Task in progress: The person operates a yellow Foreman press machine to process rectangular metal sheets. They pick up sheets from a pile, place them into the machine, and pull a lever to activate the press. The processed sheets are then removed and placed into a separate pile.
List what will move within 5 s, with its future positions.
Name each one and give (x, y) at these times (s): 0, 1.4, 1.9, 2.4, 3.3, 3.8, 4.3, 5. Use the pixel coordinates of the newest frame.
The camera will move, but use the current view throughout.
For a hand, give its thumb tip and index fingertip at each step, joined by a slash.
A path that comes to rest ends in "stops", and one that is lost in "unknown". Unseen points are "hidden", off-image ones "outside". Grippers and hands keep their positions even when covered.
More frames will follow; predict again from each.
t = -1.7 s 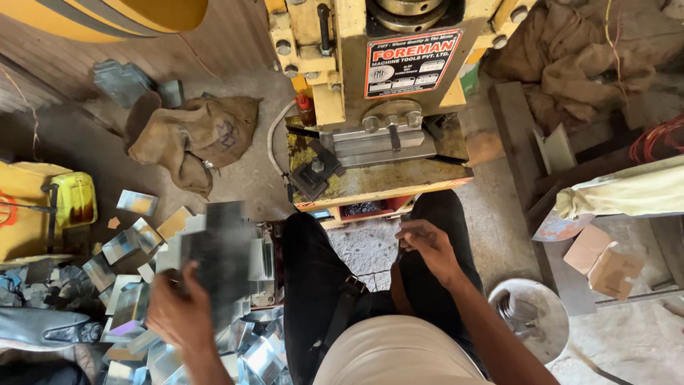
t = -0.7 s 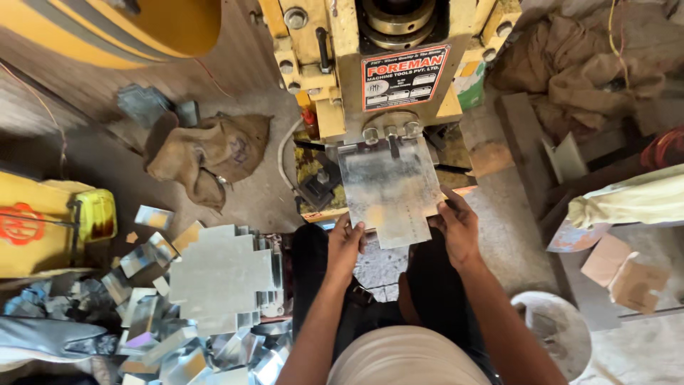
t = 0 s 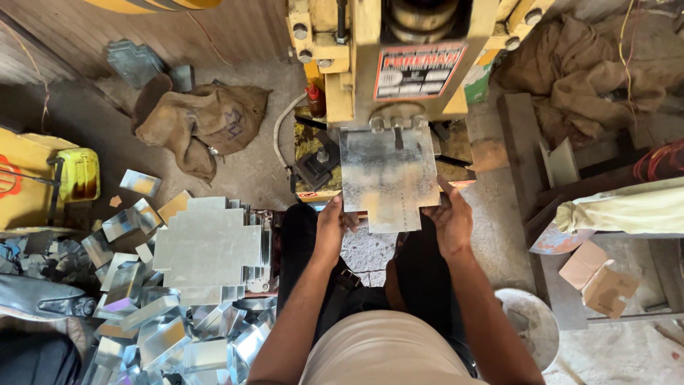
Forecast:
notched metal sheet: (389, 172) (425, 171) (392, 200) (383, 174) (398, 156) (394, 168) (382, 165) (379, 152)
left hand: (336, 197)/(354, 202) (376, 245)/(402, 212) (364, 214)/(358, 199) (347, 214)/(351, 211) (326, 195)/(349, 195) (356, 201)/(364, 192) (354, 210)/(359, 196) (380, 168)/(385, 183)
right hand: (457, 191)/(437, 179) (461, 194)/(454, 194) (452, 212)/(459, 198) (438, 207)/(425, 202) (469, 174)/(431, 186) (410, 194)/(409, 193) (395, 195)/(390, 200) (440, 186)/(408, 193)

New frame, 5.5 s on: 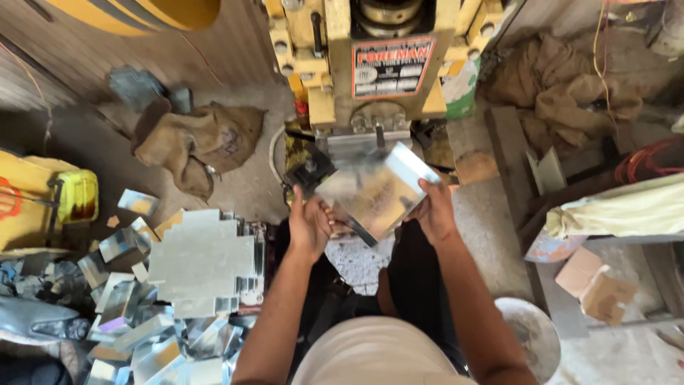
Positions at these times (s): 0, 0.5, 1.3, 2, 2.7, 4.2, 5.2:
notched metal sheet: (376, 194) (374, 168) (386, 170) (213, 283) hidden hidden hidden
notched metal sheet: (201, 262) (201, 262) (201, 262) (201, 262) (201, 262) (167, 296) (379, 185)
left hand: (294, 186)/(338, 194) (348, 198)/(334, 176) (358, 200)/(338, 180) (326, 270)/(324, 260) (218, 266)/(194, 259) (134, 308)/(117, 331) (343, 215)/(348, 220)
right hand: (423, 180)/(414, 167) (399, 187)/(417, 162) (411, 185)/(419, 167) (295, 280)/(290, 283) (338, 243)/(334, 242) (354, 245)/(347, 246) (418, 211)/(417, 189)

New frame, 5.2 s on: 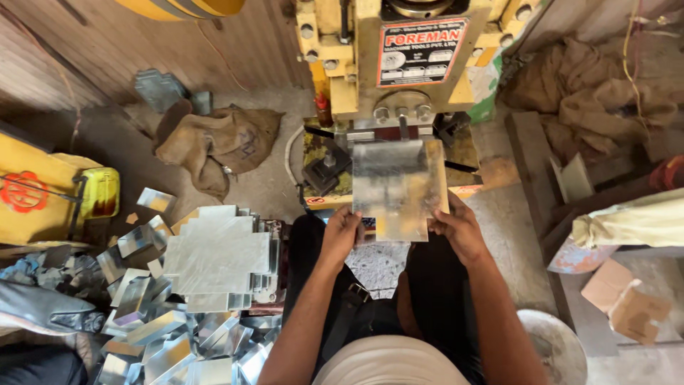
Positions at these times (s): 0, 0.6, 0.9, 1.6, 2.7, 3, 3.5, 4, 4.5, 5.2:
notched metal sheet: (398, 184) (390, 182) (391, 168) (402, 188) (386, 176) (398, 160) (390, 177) (388, 166) (387, 158) (397, 178)
left hand: (359, 213)/(363, 218) (338, 203)/(356, 209) (325, 206)/(353, 203) (369, 208)/(367, 194) (330, 199)/(351, 203) (323, 197)/(351, 195) (362, 207)/(363, 213) (363, 208)/(356, 193) (383, 181)/(394, 190) (352, 200)/(364, 195)
right hand: (436, 212)/(435, 191) (462, 188)/(433, 183) (481, 173)/(435, 170) (463, 231)/(457, 222) (454, 188)/(430, 182) (469, 179)/(441, 173) (406, 208)/(402, 205) (402, 198)/(399, 198) (422, 203)/(412, 200) (427, 197)/(446, 175)

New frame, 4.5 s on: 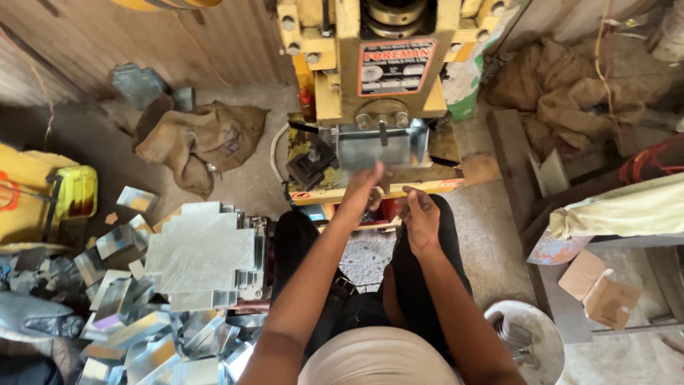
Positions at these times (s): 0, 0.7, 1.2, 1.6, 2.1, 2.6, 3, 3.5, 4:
notched metal sheet: (379, 148) (390, 168) (376, 144) (386, 131) (392, 178) (158, 375) hidden hidden hidden
notched metal sheet: (200, 253) (200, 253) (200, 253) (200, 253) (200, 253) (200, 253) (178, 260) (176, 276) (344, 219)
left hand: (375, 171)/(386, 180) (345, 190)/(357, 185) (350, 172)/(336, 153) (359, 155)/(332, 134) (358, 236)/(350, 209) (299, 234)/(295, 224) (208, 234)/(181, 225) (163, 290)/(141, 296) (305, 228)/(300, 218)
right hand: (414, 192)/(404, 190) (419, 186)/(437, 164) (405, 169)/(422, 151) (407, 152)/(433, 131) (439, 174)/(445, 168) (292, 294)/(283, 298) (287, 277)/(274, 276) (341, 252)/(330, 251) (391, 259)/(382, 235)

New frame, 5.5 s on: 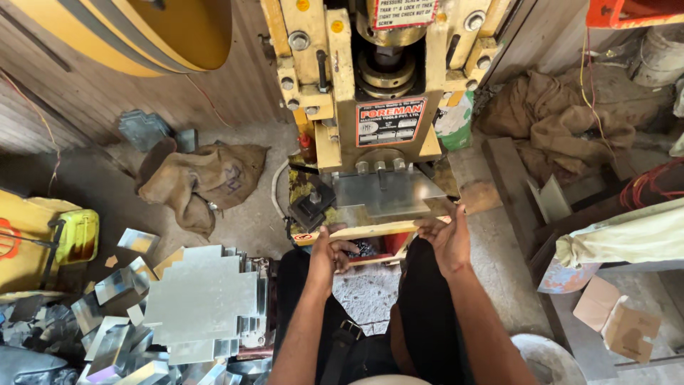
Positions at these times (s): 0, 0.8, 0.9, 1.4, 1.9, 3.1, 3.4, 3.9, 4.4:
notched metal sheet: (387, 197) (408, 223) (405, 223) (384, 205) (383, 205) (390, 195) (386, 195) (387, 184) (399, 252)
left hand: (322, 227)/(351, 232) (376, 239)/(372, 230) (370, 240)/(370, 234) (347, 232)/(354, 228) (327, 225)/(349, 228) (365, 228)/(358, 214) (375, 254)/(374, 247) (391, 197)/(395, 214) (363, 258)/(372, 259)
right hand: (463, 206)/(435, 197) (468, 254)/(460, 242) (458, 235)/(470, 210) (430, 220)/(430, 204) (445, 209)/(431, 210) (407, 224)/(399, 227) (402, 223)/(396, 228) (438, 222)/(408, 229) (442, 198)/(399, 213)

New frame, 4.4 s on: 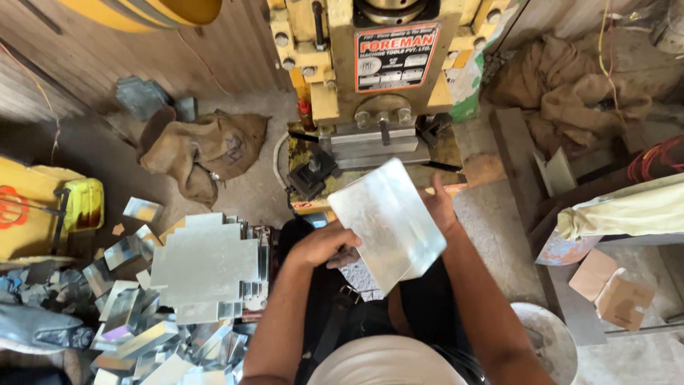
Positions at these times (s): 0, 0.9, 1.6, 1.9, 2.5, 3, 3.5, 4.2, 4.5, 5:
notched metal sheet: (387, 224) (374, 148) (378, 158) (388, 181) hidden hidden hidden hidden hidden hidden
notched metal sheet: (204, 266) (204, 266) (204, 266) (204, 266) (204, 266) (207, 261) (170, 257) (379, 192) (379, 178) (379, 174)
left hand: (352, 230)/(361, 231) (342, 181)/(330, 165) (346, 196)/(333, 175) (359, 241)/(345, 222) (240, 233)/(225, 225) (183, 286)/(157, 300) (152, 271)/(125, 274) (341, 206)/(336, 198) (343, 206)/(348, 211) (322, 190)/(344, 197)
right hand: (434, 169)/(391, 185) (402, 174)/(419, 156) (416, 172)/(418, 156) (428, 183)/(447, 174) (299, 277)/(290, 272) (350, 244)/(341, 242) (356, 237)/(347, 236) (414, 222)/(409, 211) (419, 199)/(429, 176) (450, 177)/(424, 175)

